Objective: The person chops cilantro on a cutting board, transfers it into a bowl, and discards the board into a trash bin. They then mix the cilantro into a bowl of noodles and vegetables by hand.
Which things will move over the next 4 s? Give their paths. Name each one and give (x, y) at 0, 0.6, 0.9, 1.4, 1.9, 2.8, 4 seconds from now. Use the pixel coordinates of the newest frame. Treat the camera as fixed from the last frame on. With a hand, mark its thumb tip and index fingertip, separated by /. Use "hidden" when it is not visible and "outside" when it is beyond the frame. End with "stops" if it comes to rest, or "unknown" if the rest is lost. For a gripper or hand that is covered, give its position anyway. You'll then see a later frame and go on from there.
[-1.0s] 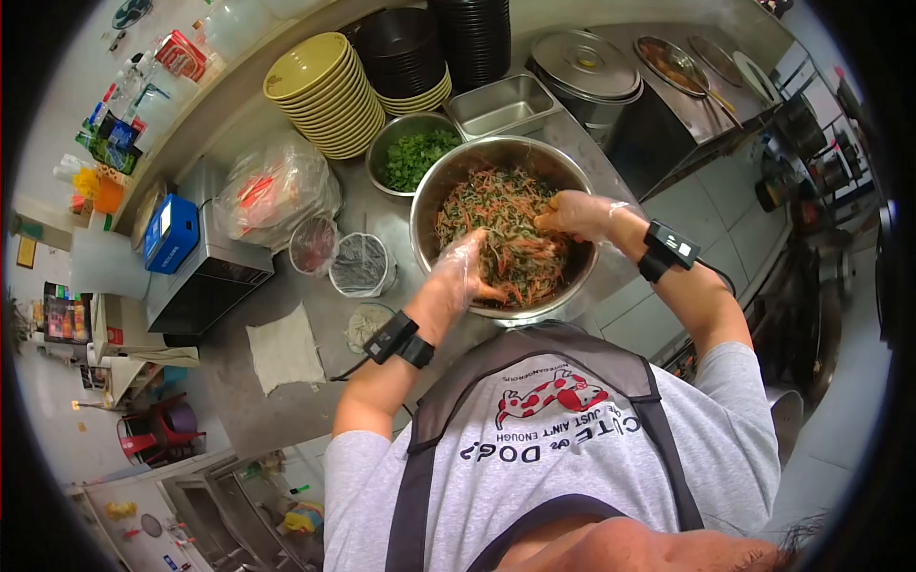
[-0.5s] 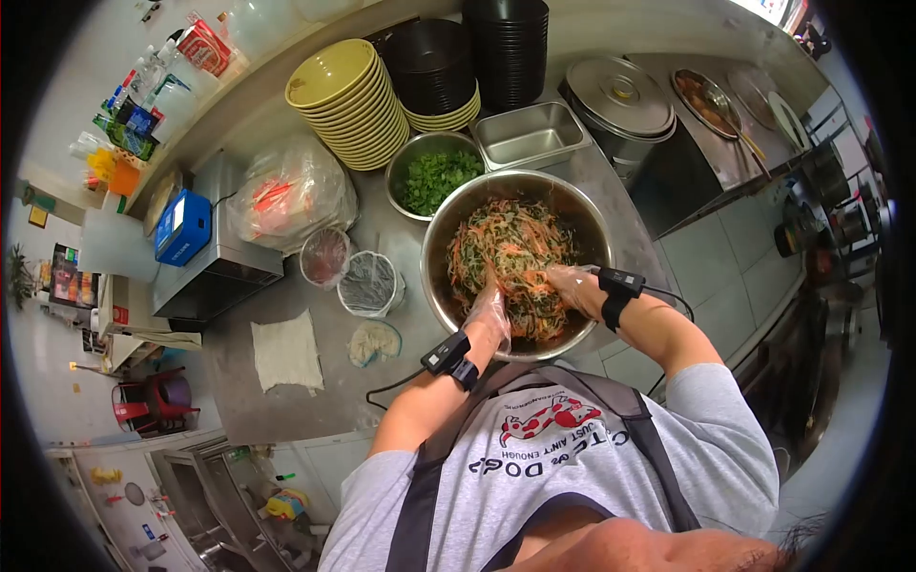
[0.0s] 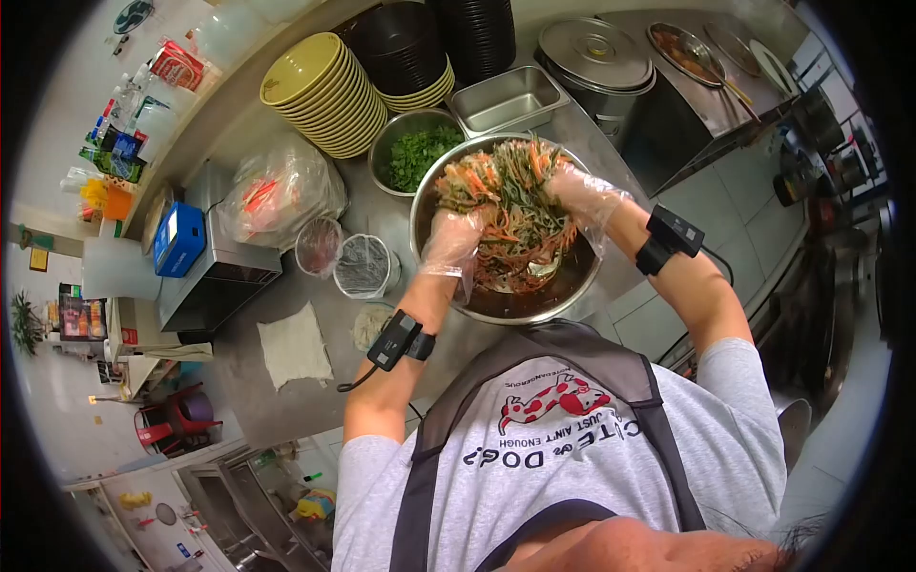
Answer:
noodle and shredded vegetable mixture: (508, 210) (508, 217) (510, 229) (507, 230) (509, 232) (511, 236) (506, 225)
left hand: (492, 207)/(490, 197) (489, 155)/(491, 149) (485, 184)/(489, 163) (463, 223)/(446, 216) (479, 204)/(495, 220) (494, 186)/(501, 177) (485, 220)/(491, 217)
right hand: (548, 205)/(529, 189) (516, 140)/(493, 117) (510, 158)/(487, 134) (524, 208)/(521, 195) (508, 198)/(497, 205) (537, 184)/(520, 170) (520, 199)/(508, 200)

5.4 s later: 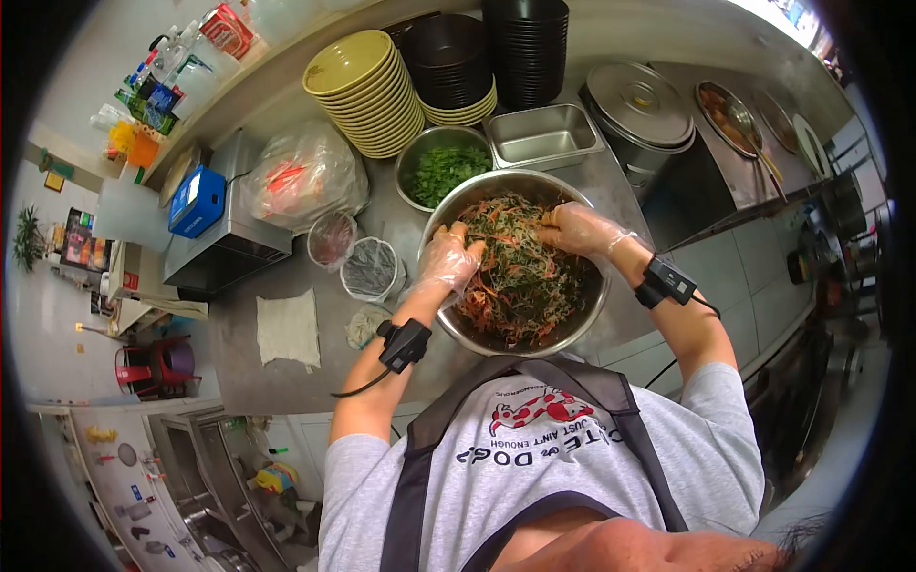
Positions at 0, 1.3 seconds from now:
left hand: (480, 246)/(461, 224) (463, 232)/(464, 226)
right hand: (541, 237)/(551, 232) (484, 210)/(483, 210)

